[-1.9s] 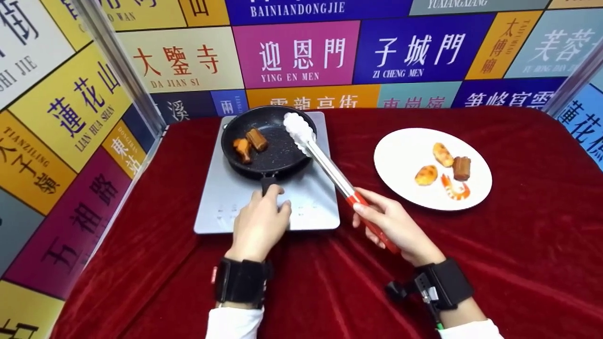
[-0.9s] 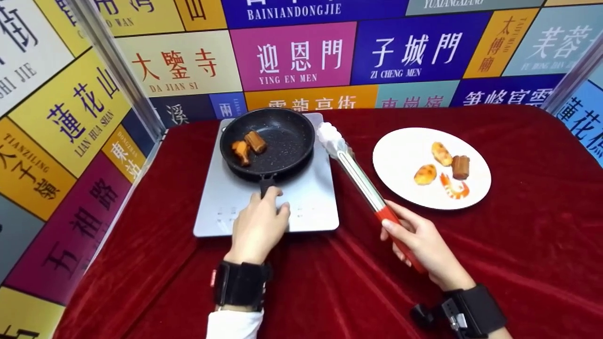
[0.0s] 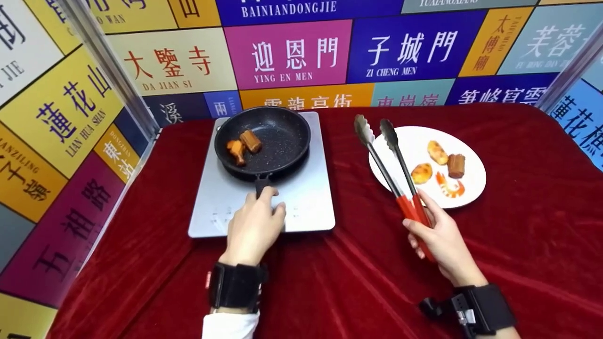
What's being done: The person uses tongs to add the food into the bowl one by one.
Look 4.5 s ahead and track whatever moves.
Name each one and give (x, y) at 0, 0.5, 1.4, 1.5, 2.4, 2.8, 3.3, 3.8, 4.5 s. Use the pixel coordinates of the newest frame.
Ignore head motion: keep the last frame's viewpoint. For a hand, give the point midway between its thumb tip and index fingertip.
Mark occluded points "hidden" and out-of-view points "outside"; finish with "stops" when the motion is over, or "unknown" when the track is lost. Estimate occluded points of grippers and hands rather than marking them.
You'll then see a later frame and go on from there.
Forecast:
metal tongs with red handles: (399, 185) (429, 181) (457, 185) (457, 185) (455, 188) (452, 190) (457, 189) stops
right hand: (416, 199) (440, 193) (465, 197) (466, 197) (470, 200) stops

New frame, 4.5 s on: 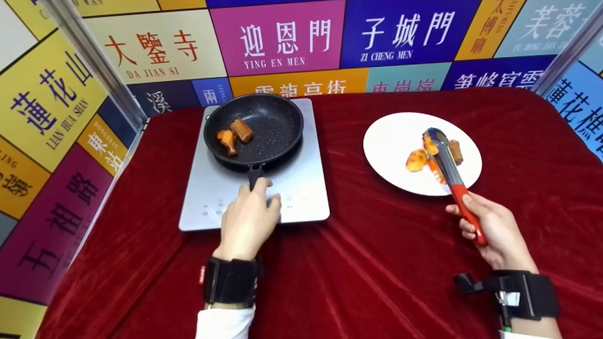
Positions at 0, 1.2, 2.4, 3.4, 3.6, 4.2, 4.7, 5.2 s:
metal tongs with red handles: (453, 178) (394, 178) (347, 189) (325, 172) (320, 169) (306, 162) (301, 156) (295, 150)
golden chicken wing piece: (431, 144) (360, 140) (308, 153) (287, 142) (281, 141) (268, 143) (262, 147) (260, 150)
right hand: (466, 189) (410, 192) (372, 204) (348, 186) (342, 182) (329, 173) (326, 161) (320, 156)

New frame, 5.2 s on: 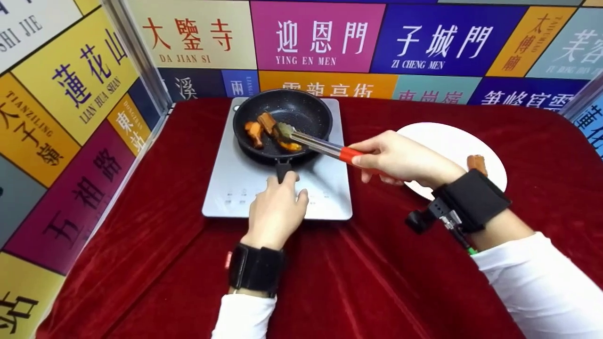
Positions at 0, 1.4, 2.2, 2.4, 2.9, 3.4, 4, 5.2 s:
metal tongs with red handles: (328, 148) (309, 147) (336, 162) (340, 165) (364, 173) (402, 181) (450, 180) (465, 200)
golden chicken wing piece: (290, 144) (272, 147) stops
right hand: (353, 156) (339, 154) (365, 178) (366, 188) (387, 201) (415, 209) (457, 209) (477, 213)

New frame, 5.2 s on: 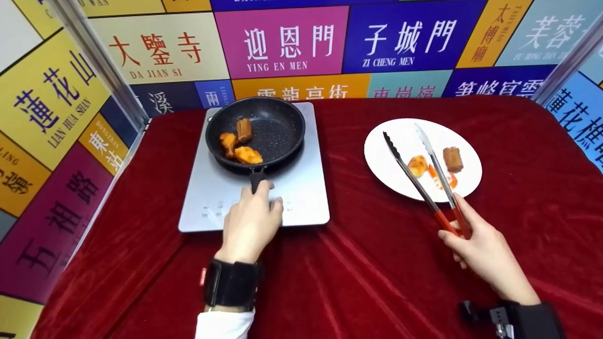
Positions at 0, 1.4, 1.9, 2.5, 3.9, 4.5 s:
metal tongs with red handles: (438, 194) (441, 203) (440, 203) (443, 205) (441, 212) (441, 214)
golden chicken wing piece: (417, 166) (417, 166) (417, 167) (422, 165) (402, 173) (401, 175)
right hand: (450, 207) (461, 219) (455, 219) (452, 216) (455, 225) (454, 225)

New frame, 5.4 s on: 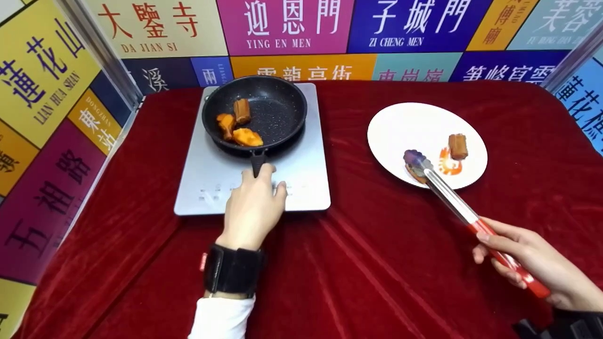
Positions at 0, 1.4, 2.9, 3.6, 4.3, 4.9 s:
metal tongs with red handles: (461, 208) (416, 186) (336, 165) (316, 150) (305, 144) (295, 132)
golden chicken wing piece: (416, 170) (370, 144) (289, 126) (274, 116) (263, 110) (258, 102)
right hand: (480, 222) (434, 205) (354, 177) (333, 158) (320, 149) (310, 132)

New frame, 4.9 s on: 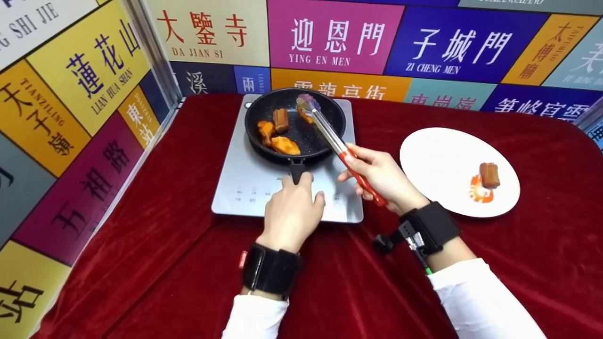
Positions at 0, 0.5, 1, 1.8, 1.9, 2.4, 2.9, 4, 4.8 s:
metal tongs with red handles: (337, 145) (328, 135) (324, 134) (321, 136) (321, 136) (324, 135) (327, 146) (359, 169) (372, 179)
golden chicken wing piece: (305, 114) (300, 112) (298, 116) (294, 123) stops
right hand: (351, 147) (340, 138) (335, 137) (331, 137) (331, 137) (334, 139) (342, 151) (373, 181) (389, 193)

